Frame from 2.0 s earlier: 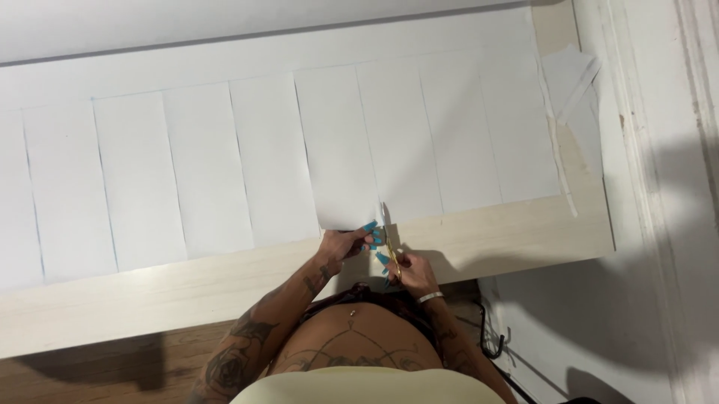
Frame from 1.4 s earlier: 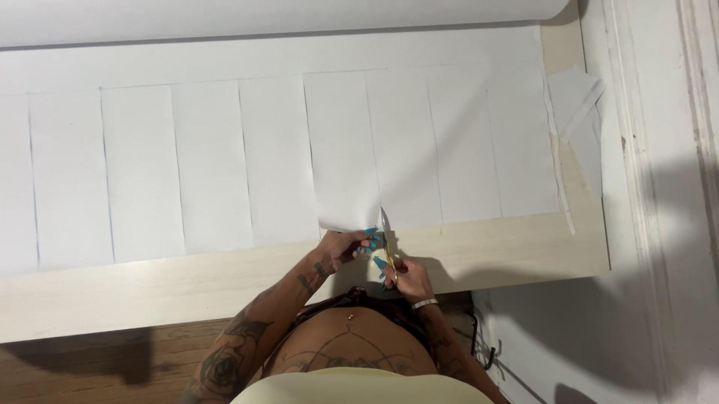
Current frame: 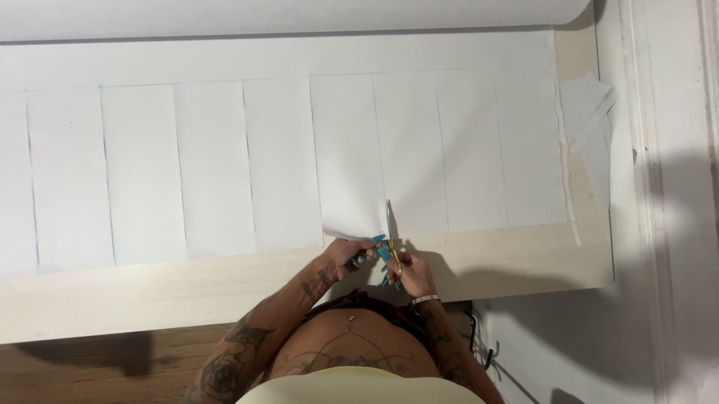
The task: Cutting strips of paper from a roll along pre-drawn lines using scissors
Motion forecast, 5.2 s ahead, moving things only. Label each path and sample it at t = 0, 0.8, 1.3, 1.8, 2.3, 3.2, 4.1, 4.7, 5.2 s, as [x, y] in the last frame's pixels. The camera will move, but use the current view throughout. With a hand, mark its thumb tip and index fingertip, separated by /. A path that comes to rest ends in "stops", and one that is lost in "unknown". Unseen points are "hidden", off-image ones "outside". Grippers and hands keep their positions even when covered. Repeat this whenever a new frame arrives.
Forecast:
gold-handled scissors: [392, 238] [391, 220] [391, 211] [389, 201] [388, 193] [387, 174] [385, 162] [414, 210] [389, 168]
right hand: [381, 254]/[392, 272] [378, 231]/[389, 250] [377, 222]/[391, 240] [378, 214]/[394, 231] [375, 204]/[392, 223] [374, 185]/[394, 207] [371, 172]/[392, 194] [411, 223]/[416, 246] [382, 178]/[398, 199]

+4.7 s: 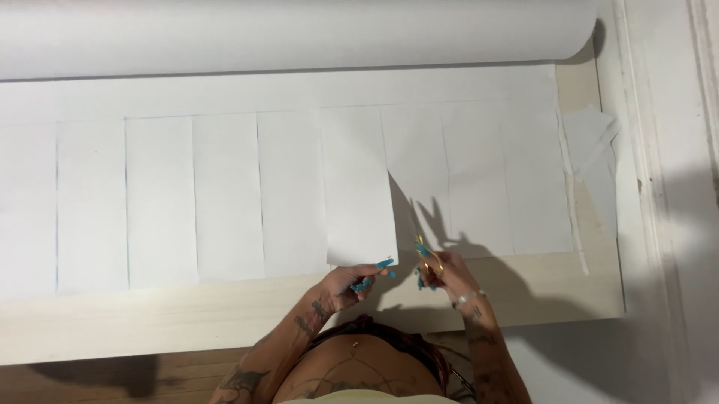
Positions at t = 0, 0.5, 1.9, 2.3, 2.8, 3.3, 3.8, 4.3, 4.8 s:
gold-handled scissors: [420, 238] [396, 195] [390, 183] [391, 181] [390, 172] [388, 160] [386, 152] [386, 143] [385, 134]
right hand: [418, 250]/[423, 273] [389, 205]/[405, 226] [374, 189]/[395, 213] [381, 192]/[398, 213] [378, 183]/[395, 205] [376, 172]/[394, 195] [374, 163]/[393, 187] [374, 156]/[392, 177] [370, 144]/[390, 168]

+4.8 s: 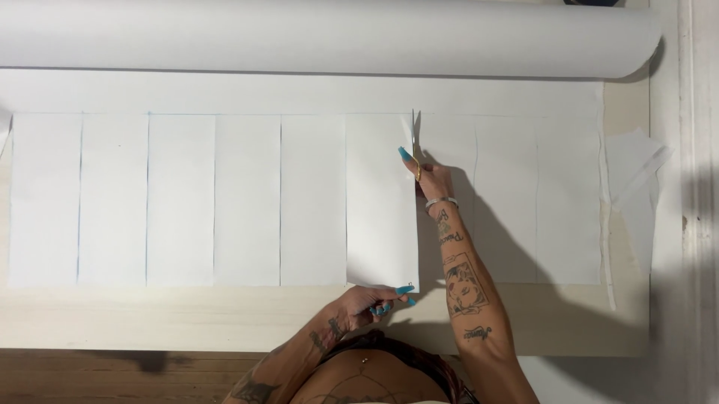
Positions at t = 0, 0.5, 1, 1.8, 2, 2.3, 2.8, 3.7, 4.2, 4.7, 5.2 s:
gold-handled scissors: [415, 147] [414, 137] [414, 132] [414, 126] [414, 126] [413, 125] [413, 124] [416, 157] [485, 306] [485, 299] [484, 306]
left hand: [403, 292]/[403, 299] [401, 293]/[404, 300] [402, 294]/[405, 301] [404, 295]/[404, 301] [404, 295]/[403, 302] [404, 296]/[403, 302] [403, 295]/[404, 303] [398, 293]/[402, 299] [419, 290]/[419, 293] [450, 289]/[457, 302] [464, 281]/[462, 291]
right hand: [398, 156]/[417, 182] [400, 145]/[406, 161] [400, 139]/[414, 143] [400, 134]/[410, 142] [402, 134]/[419, 135] [399, 134]/[426, 159] [399, 131]/[424, 159] [406, 163]/[433, 159] [481, 328]/[474, 337] [487, 311]/[479, 321] [477, 329]/[482, 340]

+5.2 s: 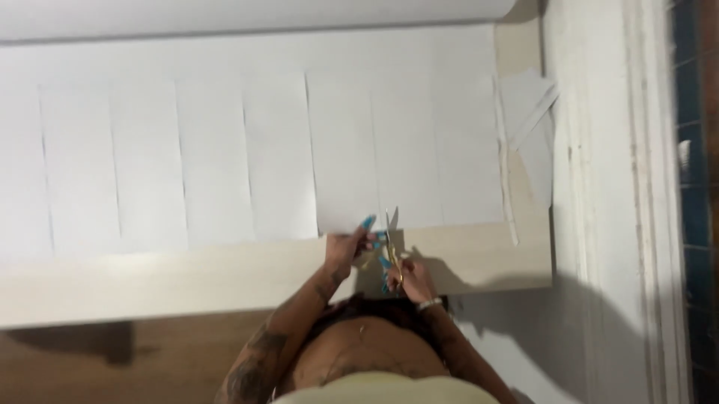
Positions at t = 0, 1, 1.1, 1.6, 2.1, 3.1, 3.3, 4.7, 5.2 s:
gold-handled scissors: [393, 249] [388, 245] [388, 245] [388, 245] [386, 247] [385, 226] [387, 225] [386, 202] [387, 195]
right hand: [386, 270]/[393, 281] [375, 263]/[392, 276] [375, 264]/[391, 277] [378, 259]/[388, 279] [376, 268]/[386, 278] [374, 242]/[388, 255] [375, 243]/[389, 259] [376, 214]/[391, 231] [375, 206]/[391, 225]

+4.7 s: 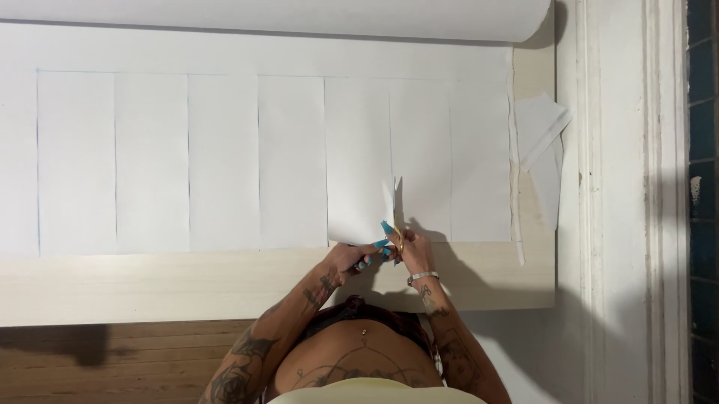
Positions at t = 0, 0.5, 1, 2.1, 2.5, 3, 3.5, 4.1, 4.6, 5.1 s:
gold-handled scissors: [397, 218] [397, 211] [397, 203] [395, 181] [395, 173] [394, 164] [394, 156] [394, 146] [394, 135] [393, 127]
right hand: [385, 230]/[399, 248] [384, 221]/[399, 241] [382, 215]/[398, 235] [381, 191]/[401, 216] [382, 183]/[399, 207] [381, 174]/[400, 198] [382, 166]/[399, 190] [381, 155]/[400, 181] [381, 145]/[400, 172] [382, 134]/[401, 163]

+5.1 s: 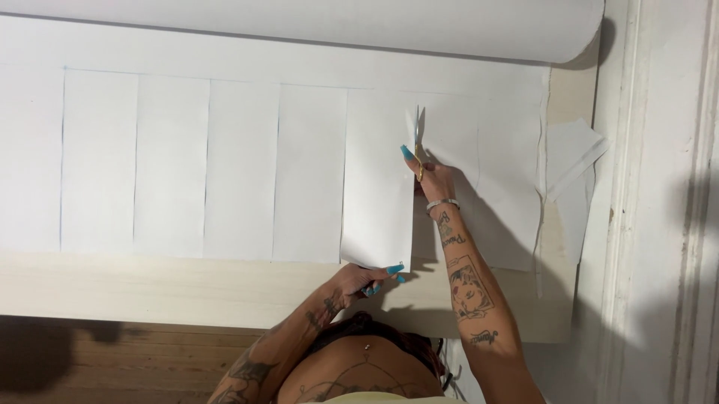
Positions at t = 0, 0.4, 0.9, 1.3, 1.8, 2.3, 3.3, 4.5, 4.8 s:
gold-handled scissors: [417, 146] [416, 143] [416, 145] [415, 148] [416, 142] [416, 135] [419, 137] [417, 107] [417, 107]
right hand: [404, 153]/[422, 184] [403, 151]/[421, 181] [400, 154]/[420, 183] [398, 154]/[415, 181] [400, 151]/[419, 178] [401, 142]/[419, 169] [405, 142]/[421, 166] [401, 112]/[428, 143] [401, 112]/[427, 142]

